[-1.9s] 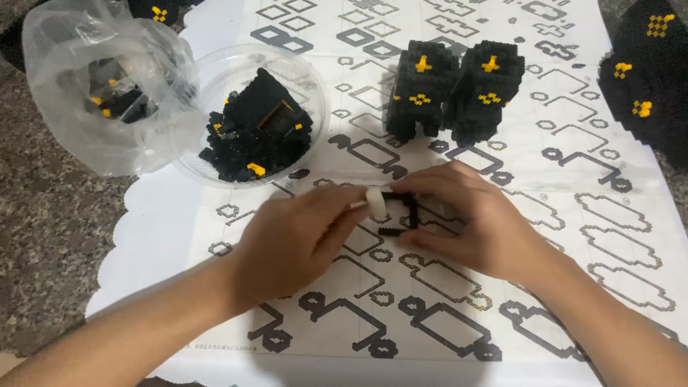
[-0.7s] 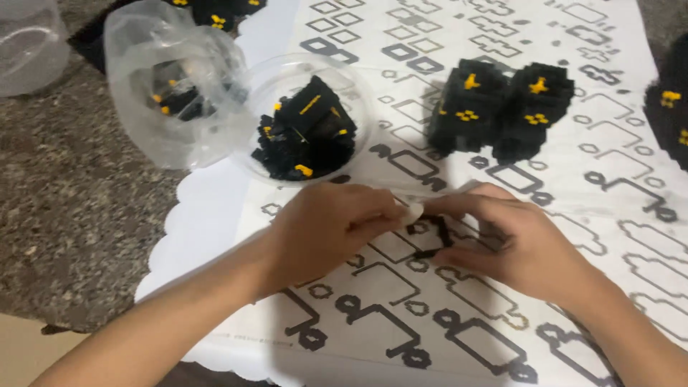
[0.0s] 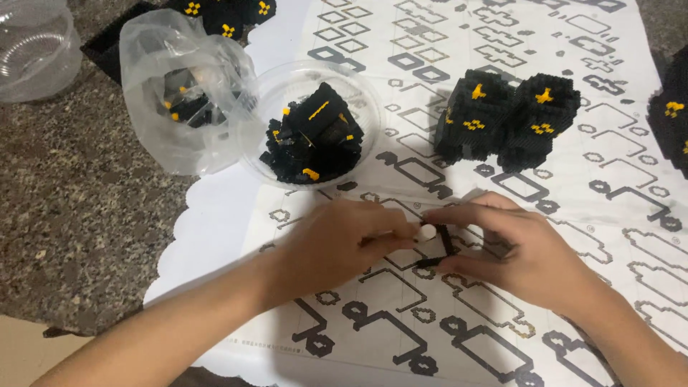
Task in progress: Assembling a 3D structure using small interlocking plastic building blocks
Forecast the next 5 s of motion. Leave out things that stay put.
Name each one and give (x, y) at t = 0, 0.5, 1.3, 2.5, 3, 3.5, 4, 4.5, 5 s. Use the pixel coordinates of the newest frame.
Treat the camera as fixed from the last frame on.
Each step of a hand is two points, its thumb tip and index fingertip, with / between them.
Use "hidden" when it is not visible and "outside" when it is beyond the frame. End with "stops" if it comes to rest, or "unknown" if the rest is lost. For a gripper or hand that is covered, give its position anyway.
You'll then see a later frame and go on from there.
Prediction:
small white plastic mallet: (424, 233) (433, 224) (436, 228) (422, 207) (419, 222) (415, 207) (411, 191) (387, 200) (387, 200)
black U-shaped block frame: (444, 243) (445, 245) (446, 247) (440, 242) (441, 243) (436, 238) (431, 234) (433, 230) (433, 228)
left hand: (411, 247)/(417, 238) (412, 234)/(422, 229) (422, 238)/(427, 230) (413, 217)/(429, 203) (409, 229)/(411, 221) (412, 235)/(428, 208) (403, 216)/(416, 199) (312, 169)/(322, 171) (335, 193)/(341, 178)
right hand: (440, 271)/(427, 219) (440, 273)/(426, 218) (439, 274)/(431, 210) (438, 271)/(441, 174) (436, 271)/(435, 182) (450, 255)/(447, 171) (452, 245)/(439, 198) stops

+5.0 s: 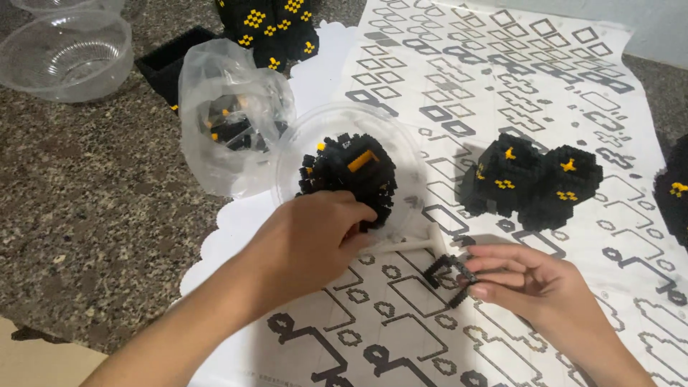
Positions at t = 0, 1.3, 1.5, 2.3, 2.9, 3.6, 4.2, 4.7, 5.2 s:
black U-shaped block frame: (455, 277) (453, 279) (452, 279) (454, 281) (453, 280) (452, 281) (459, 282) (455, 262) (455, 262)
clear plastic bowl of black blocks: (346, 174) (345, 179) (351, 181) (347, 180) (347, 180) (340, 188) (375, 233) (370, 237) (369, 235)
black block box with yellow stripes: (363, 163) (359, 155) (372, 167) (355, 162) (355, 162) (355, 162) (370, 228) (362, 204) hidden
left hand: (370, 234)/(374, 219) (357, 242)/(364, 212) (329, 240)/(370, 208) (361, 218)/(377, 213) (319, 316)/(312, 324) (345, 230)/(357, 200) (367, 244)/(399, 203) (345, 188)/(388, 187) (392, 273)/(400, 229)
right hand: (475, 294)/(467, 250) (474, 294)/(465, 252) (474, 293)/(465, 252) (474, 295)/(464, 253) (473, 293)/(463, 253) (472, 293)/(462, 254) (470, 288)/(459, 259) (442, 325)/(443, 251) (434, 328)/(426, 279)

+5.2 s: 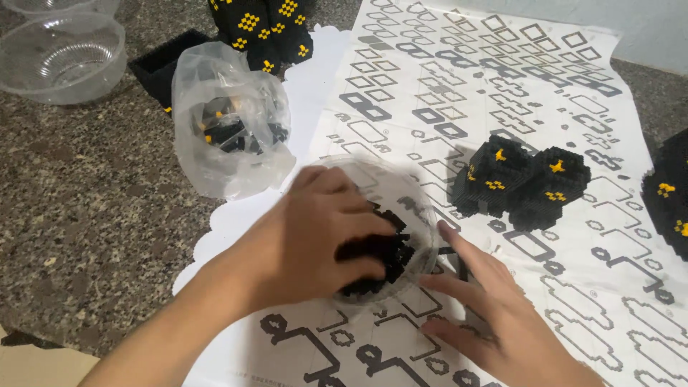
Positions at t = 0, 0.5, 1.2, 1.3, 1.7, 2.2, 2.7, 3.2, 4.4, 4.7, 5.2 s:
black U-shaped block frame: (451, 261) (451, 261) (451, 261) (451, 261) (451, 261) (471, 293) (463, 300) (459, 304) (467, 300) stops
clear plastic bowl of black blocks: (363, 236) (357, 234) (356, 233) (356, 233) (346, 228) (314, 174) (312, 157) stops
black block box with yellow stripes: hidden hidden (356, 199) (356, 200) (336, 204) (303, 161) (298, 148) stops
left hand: (385, 273)/(394, 230) (370, 215)/(377, 221) (377, 281)/(397, 279) (381, 281)/(376, 282) (402, 329)/(395, 337) (381, 242)/(367, 249) (384, 253)/(391, 246) (422, 275)/(422, 282) (439, 282)/(441, 281) (437, 279)/(436, 282) (434, 276)/(423, 282)
right hand: (427, 328)/(420, 280) (426, 330)/(415, 281) (425, 332)/(414, 290) (425, 330)/(413, 288) (435, 313)/(444, 230) (440, 305)/(443, 248) (462, 288)/(451, 275) (459, 291)/(442, 266) (463, 289)/(455, 263) (464, 288)/(452, 263) (466, 294)/(453, 264)

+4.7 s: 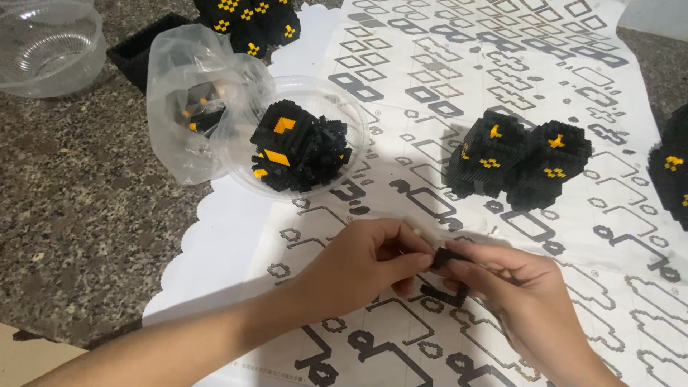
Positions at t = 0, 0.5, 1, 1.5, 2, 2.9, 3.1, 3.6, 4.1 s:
small white plastic mallet: (424, 234) (424, 234) (424, 234) (424, 234) (424, 234) (415, 244) (409, 227) (468, 265) (448, 272)
black U-shaped block frame: (453, 278) (450, 281) (450, 280) (450, 280) (453, 279) (464, 284) (473, 278) (462, 292) (470, 283)
left hand: (428, 261)/(427, 264) (425, 259)/(414, 265) (427, 259)/(415, 263) (430, 260)/(419, 262) (429, 257)/(419, 260) (423, 277)/(418, 233) (402, 232)/(410, 217) (423, 260)/(456, 256) (408, 273)/(439, 268)
right hand: (458, 270)/(446, 246) (461, 276)/(448, 246) (459, 279)/(449, 246) (455, 277)/(446, 248) (456, 274)/(445, 245) (462, 272)/(445, 254) (455, 312)/(454, 255) (462, 305)/(446, 264) (468, 298)/(439, 260)

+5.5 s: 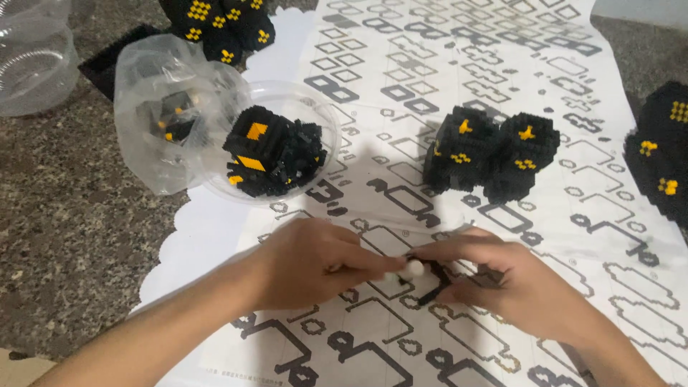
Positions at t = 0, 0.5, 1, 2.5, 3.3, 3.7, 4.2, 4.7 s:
small white plastic mallet: (410, 270) (426, 268) (424, 267) (379, 255) stops
black U-shaped block frame: (439, 281) (440, 285) (442, 282) (444, 263) (447, 257) stops
left hand: (372, 271)/(405, 265) (391, 279)/(413, 261) (390, 278)/(415, 257) (362, 231)/(368, 198) (268, 176)/(293, 169) (265, 179)/(293, 147) (260, 180)/(286, 204) (256, 189)/(288, 211)
right hand: (445, 289)/(415, 255) (444, 295)/(418, 261) (442, 296)/(417, 266) (434, 296)/(425, 242) stops

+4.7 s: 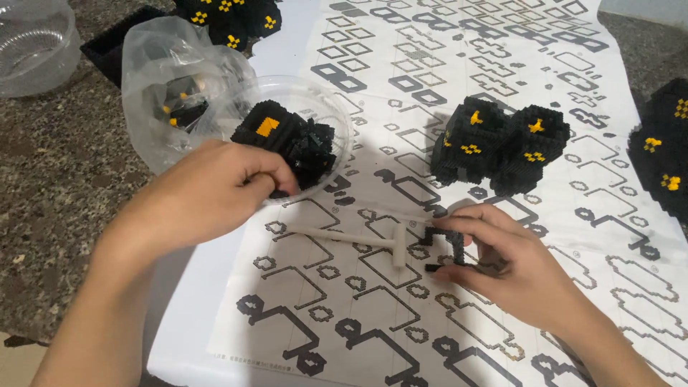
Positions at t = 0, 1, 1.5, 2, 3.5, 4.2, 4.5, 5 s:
small white plastic mallet: (382, 243) (382, 243) (382, 243) (382, 243) (382, 243) (418, 231) (436, 224) (406, 191)
black U-shaped block frame: (454, 247) (452, 256) (454, 254) (453, 254) (472, 237) (457, 269) (458, 277) (443, 272)
left hand: (266, 175)/(297, 199) (392, 232)/(404, 234) (392, 236)/(400, 235) (388, 219)/(401, 214) (364, 226)/(382, 224) (421, 247)/(425, 249) (425, 227)/(435, 222) (386, 232)/(396, 236)
right hand: (440, 273)/(432, 231) (451, 254)/(447, 239) (454, 248)/(440, 230) (446, 235)/(440, 229) (481, 219)/(466, 202) (451, 249)/(440, 241) (461, 259)/(438, 229) (452, 255)/(439, 243)

